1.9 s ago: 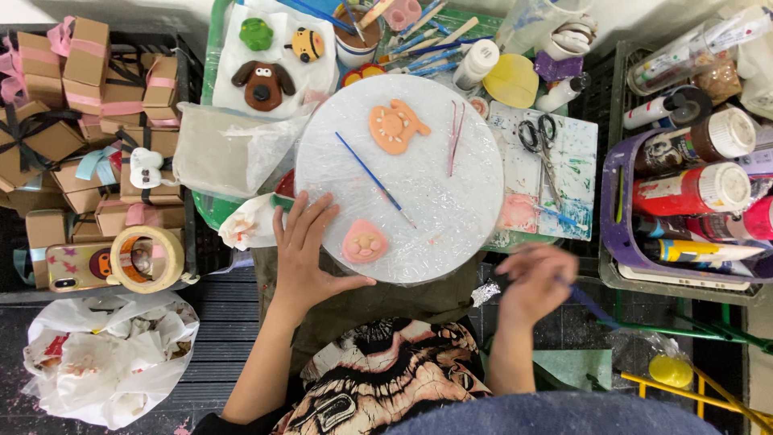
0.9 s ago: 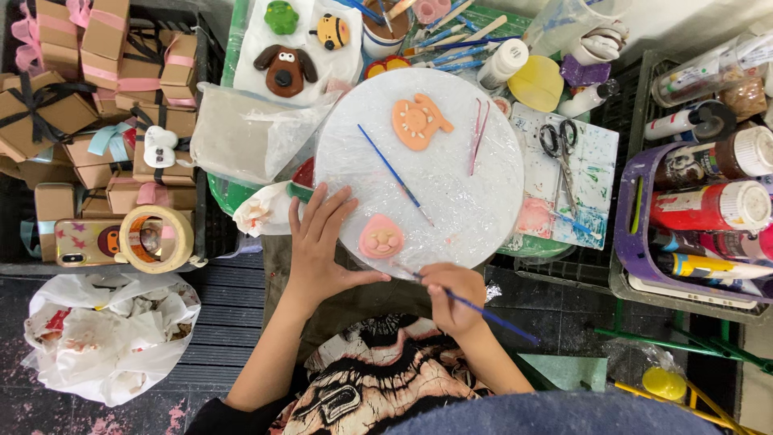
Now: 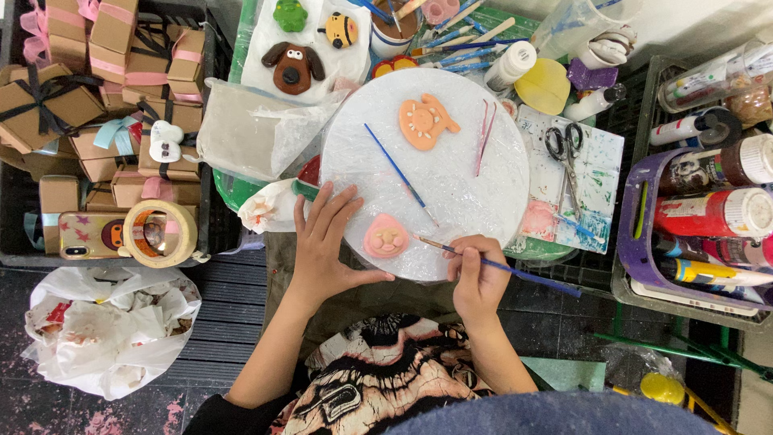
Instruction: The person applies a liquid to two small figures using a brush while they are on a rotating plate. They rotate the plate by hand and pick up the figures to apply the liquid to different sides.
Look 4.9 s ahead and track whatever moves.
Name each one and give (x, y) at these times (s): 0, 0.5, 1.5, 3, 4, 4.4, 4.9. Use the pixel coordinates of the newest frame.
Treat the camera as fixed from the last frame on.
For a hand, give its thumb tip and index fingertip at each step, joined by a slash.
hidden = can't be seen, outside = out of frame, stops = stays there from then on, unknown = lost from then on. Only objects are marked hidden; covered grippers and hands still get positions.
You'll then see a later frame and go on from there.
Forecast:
long dark blue paintbrush: (498, 266) (467, 321) (482, 299) (584, 293) (546, 303) (566, 302) (555, 297)
left hand: (393, 279)/(358, 202) (393, 275)/(357, 201) (394, 275)/(358, 201) (440, 291)/(435, 266) (439, 285)/(435, 265) (438, 285)/(434, 265) (386, 258)/(374, 245)
right hand: (468, 250)/(458, 252) (434, 286)/(433, 284) (449, 270)/(446, 268) (567, 270)/(566, 269) (523, 277)/(528, 274) (548, 276)/(553, 274) (563, 260)/(557, 251)

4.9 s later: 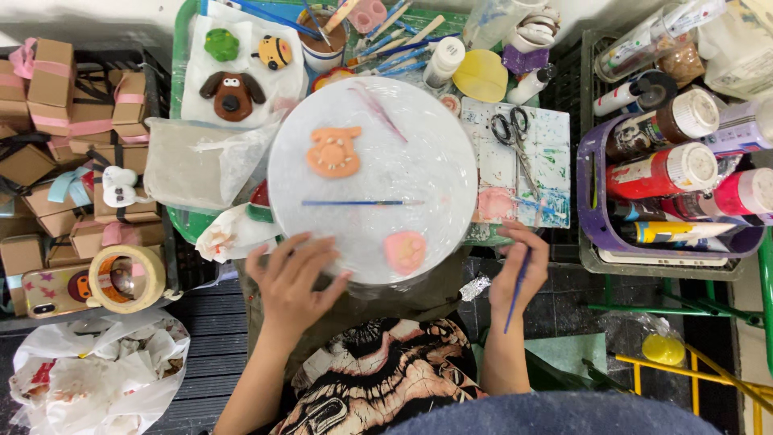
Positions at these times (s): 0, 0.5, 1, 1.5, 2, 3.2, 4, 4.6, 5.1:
long dark blue paintbrush: (519, 278) (471, 259) (470, 259) (470, 261) (469, 262) (390, 177) (418, 159) (551, 218) (544, 232)
left hand: (345, 267)/(330, 257) (325, 273)/(298, 242) (325, 275)/(312, 238) (334, 278)/(329, 222) (314, 272)/(297, 222) (370, 281)/(366, 262) (321, 276)/(312, 260) (233, 229)/(222, 215) (233, 227)/(228, 222)
right hand: (521, 241)/(515, 232) (453, 226)/(456, 223) (453, 229)/(454, 228) (453, 230)/(454, 227) (453, 230)/(453, 228) (378, 208)/(386, 212) (403, 176)/(406, 180) (523, 216)/(512, 226) (527, 228)/(513, 238)

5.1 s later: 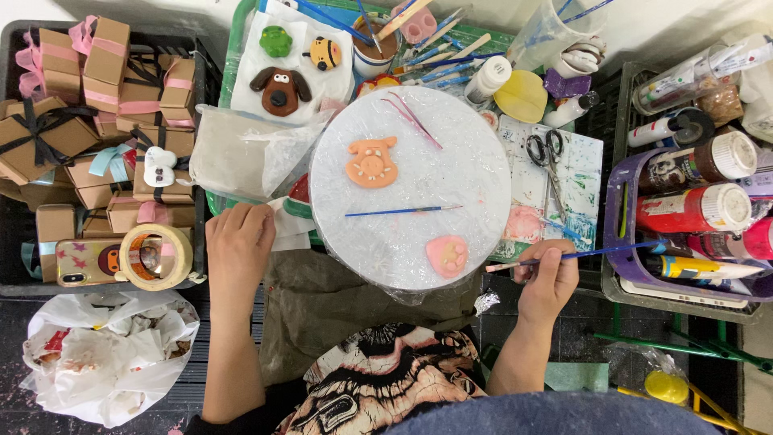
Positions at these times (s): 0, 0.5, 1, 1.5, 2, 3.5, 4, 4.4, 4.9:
long dark blue paintbrush: (572, 255) (534, 277) (560, 271) (573, 289) (544, 281) (551, 260) (579, 136) outside outside
thin blue paintbrush: (403, 210) (403, 210) (403, 210) (403, 210) (403, 210) (403, 210) (400, 154) outside (375, 9)
crumpled paint-stained white tissue: (284, 224) (266, 223) stops
left hand: (271, 218)/(267, 213) (335, 257)/(328, 242) (385, 278)/(383, 270) (364, 260)/(354, 250) (363, 260)/(353, 244) (348, 231)/(352, 216) (395, 173)/(378, 160) (358, 17)/(352, 10) (375, 42)/(368, 38)
right hand: (556, 249)/(540, 258) (499, 271)/(491, 272) (554, 261)/(540, 263) (541, 272)/(532, 266) (522, 269)/(511, 268) (536, 245)/(527, 245) (543, 129)/(538, 129) (408, 9)/(412, 6) (385, 33)/(391, 16)

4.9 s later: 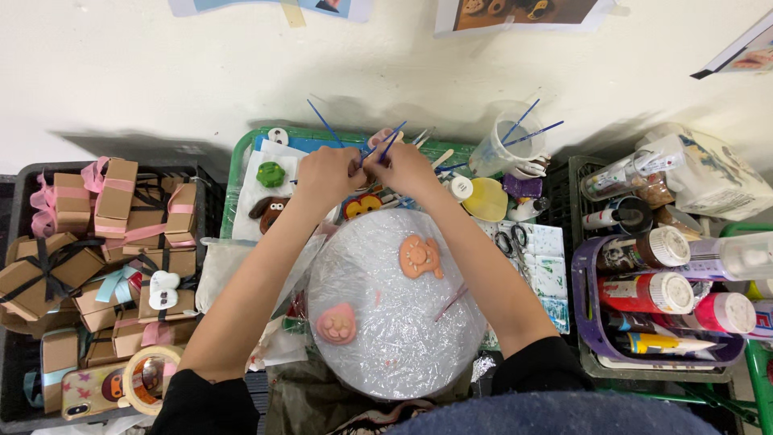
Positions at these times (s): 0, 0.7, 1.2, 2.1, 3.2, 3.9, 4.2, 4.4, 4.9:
round white turntable covered in plastic wrap: (397, 303) (397, 303) (397, 303) (397, 303) (397, 303) (397, 303) (397, 303) (397, 303) (384, 296)
long dark blue paintbrush: (388, 147) hidden hidden (358, 127) stops
thin blue paintbrush: (360, 162) (321, 183) (323, 164) (326, 165) (334, 157) stops
crumpled paint-stained white tissue: (278, 344) (278, 344) (278, 344) (278, 344) (277, 336) (282, 340) (289, 354) (289, 359) (303, 370)
left hand: (360, 173)/(354, 170) (294, 173)/(283, 163) (320, 165)/(320, 158) (302, 162)/(299, 161) (262, 367)/(254, 335) (255, 369)/(252, 351) (267, 366)/(252, 354) (260, 377)/(243, 347) (264, 378)/(262, 344)
right hand: (368, 165)/(372, 150) (346, 107)/(352, 76) (320, 133)/(323, 119) (421, 81)/(367, 82) (267, 426)/(225, 405) (262, 404)/(216, 379) outside (505, 371)/(510, 363) (483, 284)/(473, 279)

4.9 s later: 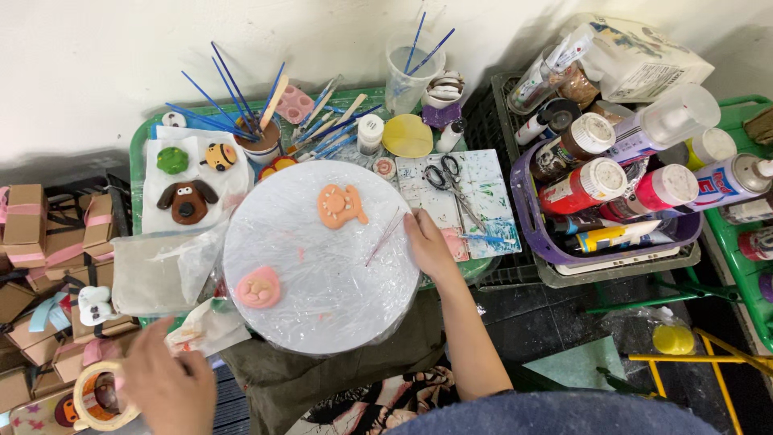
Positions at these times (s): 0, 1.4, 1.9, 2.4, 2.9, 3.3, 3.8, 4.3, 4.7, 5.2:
left hand: (183, 353)/(169, 318) (270, 295)/(261, 280) (370, 317)/(373, 304) (398, 307)/(402, 303) (394, 318)/(396, 312) (389, 316)/(397, 308) (387, 313)/(392, 303) (378, 331)/(391, 319) (374, 334)/(380, 321) (373, 334)/(378, 320)
right hand: (407, 216)/(401, 216) (411, 229)/(406, 219) (426, 258)/(423, 249) (429, 262)/(429, 258) (422, 273)/(420, 266) (416, 276)/(415, 272) (405, 289)/(413, 255) (407, 295)/(422, 254) (416, 280)/(415, 272) (415, 273)/(420, 264)

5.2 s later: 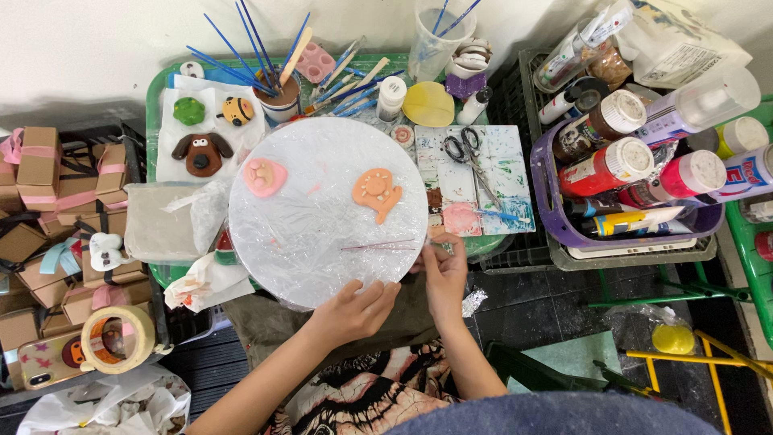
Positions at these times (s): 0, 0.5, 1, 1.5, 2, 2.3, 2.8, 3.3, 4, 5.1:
left hand: (381, 302)/(387, 289) (379, 303)/(385, 291) (382, 303)/(389, 289) (344, 315)/(368, 304) (312, 301)/(314, 300) (316, 301)/(318, 301) (317, 304)/(322, 298) (325, 317)/(330, 309) (310, 312)/(324, 301) (346, 319)/(328, 307)
right hand: (427, 247)/(434, 238) (414, 248)/(434, 218) (401, 240)/(432, 208) (440, 258)/(467, 227) (369, 290)/(377, 290) (366, 291)/(375, 292) (345, 309)/(334, 311) (346, 307)/(352, 305) (359, 303)/(348, 302) (393, 311)/(395, 301)

